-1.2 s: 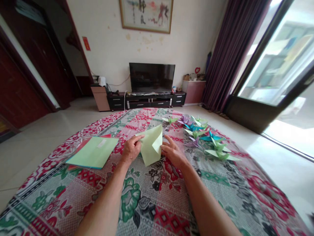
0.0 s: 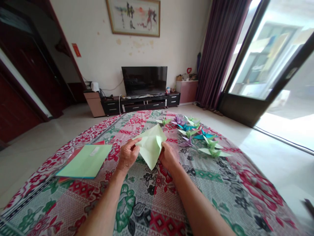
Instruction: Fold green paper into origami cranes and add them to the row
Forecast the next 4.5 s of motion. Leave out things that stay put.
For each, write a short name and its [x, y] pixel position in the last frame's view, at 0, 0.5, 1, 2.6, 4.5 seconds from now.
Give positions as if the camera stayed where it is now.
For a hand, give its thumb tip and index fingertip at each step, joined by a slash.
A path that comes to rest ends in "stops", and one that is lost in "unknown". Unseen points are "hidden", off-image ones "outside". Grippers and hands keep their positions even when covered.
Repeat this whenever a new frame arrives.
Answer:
light green creased paper sheet: [151, 146] [157, 144] [162, 146] [148, 139] [151, 139]
left hand: [138, 146]/[141, 139] [144, 144]/[135, 129] [154, 146]/[162, 148] [131, 136]/[141, 138] unknown
right hand: [161, 142]/[159, 143] [170, 139]/[165, 142] [171, 139]/[167, 145] [161, 147]/[157, 136] [158, 143]/[157, 138]

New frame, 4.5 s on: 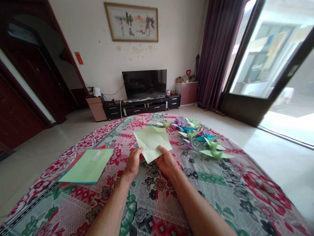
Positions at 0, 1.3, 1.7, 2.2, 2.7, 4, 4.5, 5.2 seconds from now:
light green creased paper sheet: [152, 142] [154, 145] [154, 144] [154, 148] [148, 147] [150, 148] [149, 148] [150, 150]
right hand: [159, 146]/[158, 141] [161, 147]/[160, 144] [162, 148]/[160, 144] [164, 149]/[163, 141] [153, 161]/[150, 162] [157, 156]/[158, 160] [153, 159]/[154, 162] [163, 154]/[161, 144]

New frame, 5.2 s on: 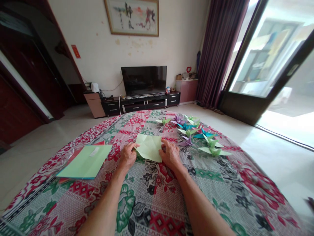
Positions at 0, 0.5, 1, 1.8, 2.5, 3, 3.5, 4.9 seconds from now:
light green creased paper sheet: [149, 147] [147, 143] [147, 138] [144, 140] [145, 141] [147, 141] [147, 141] [149, 146]
left hand: [133, 150]/[139, 146] [131, 146]/[136, 142] [135, 145]/[135, 139] [145, 147]/[144, 141] [144, 153]/[146, 143] [143, 156]/[147, 146] [139, 157]/[146, 148] [143, 149]/[147, 148]
right hand: [162, 150]/[160, 141] [159, 148]/[158, 139] [158, 146]/[167, 134] [158, 151]/[157, 136] [161, 148]/[157, 145] [163, 150]/[157, 143] [157, 151]/[156, 150] [157, 146]/[158, 139]

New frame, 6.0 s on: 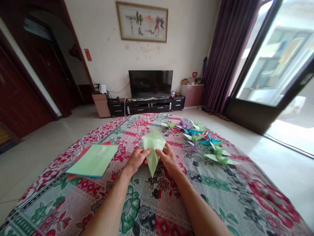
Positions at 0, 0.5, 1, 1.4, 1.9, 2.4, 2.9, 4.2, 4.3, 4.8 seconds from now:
light green creased paper sheet: [154, 148] [151, 142] [153, 143] [154, 140] [157, 143] [155, 144] [152, 142] [150, 138] [153, 139] [157, 144]
left hand: [152, 149]/[151, 155] [135, 139]/[143, 143] [143, 145]/[147, 145] [149, 147]/[151, 148] [145, 143]/[152, 147] [146, 144]/[152, 145] [147, 144]/[150, 147] [143, 144]/[142, 144] [145, 145]/[144, 145] [152, 152]/[152, 150]
right hand: [157, 151]/[159, 141] [160, 153]/[161, 139] [163, 149]/[165, 139] [162, 146]/[165, 144] [159, 149]/[162, 146] [155, 151]/[156, 144] [165, 144]/[155, 144] [171, 142]/[161, 141] [165, 145]/[157, 142] [162, 148]/[160, 145]

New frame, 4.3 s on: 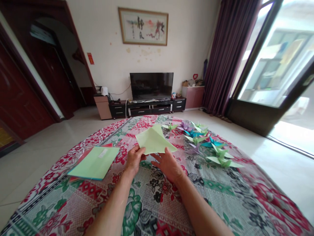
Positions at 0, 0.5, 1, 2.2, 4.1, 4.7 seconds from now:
light green creased paper sheet: [154, 141] [158, 146] [157, 145] [156, 154] [157, 152] [156, 151]
left hand: [147, 148]/[146, 148] [153, 155]/[153, 152] [152, 153]/[153, 150] [145, 163]/[151, 165] [155, 157]/[150, 152] [145, 153]/[149, 151]
right hand: [166, 147]/[158, 145] [164, 151]/[161, 147] [160, 154]/[160, 148] [168, 156]/[164, 147] [170, 167]/[169, 170] [168, 164]/[167, 167]

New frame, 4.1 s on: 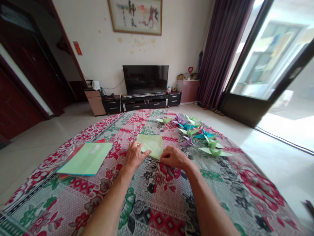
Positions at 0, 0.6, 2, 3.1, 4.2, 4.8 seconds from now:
left hand: [149, 151]/[144, 146] [140, 146]/[144, 144] [150, 154]/[149, 147] [154, 155]/[149, 147] stops
right hand: [163, 159]/[163, 162] [162, 156]/[161, 159] [161, 158]/[161, 161] [169, 163]/[163, 165] [163, 160]/[159, 162] [162, 158]/[165, 164]

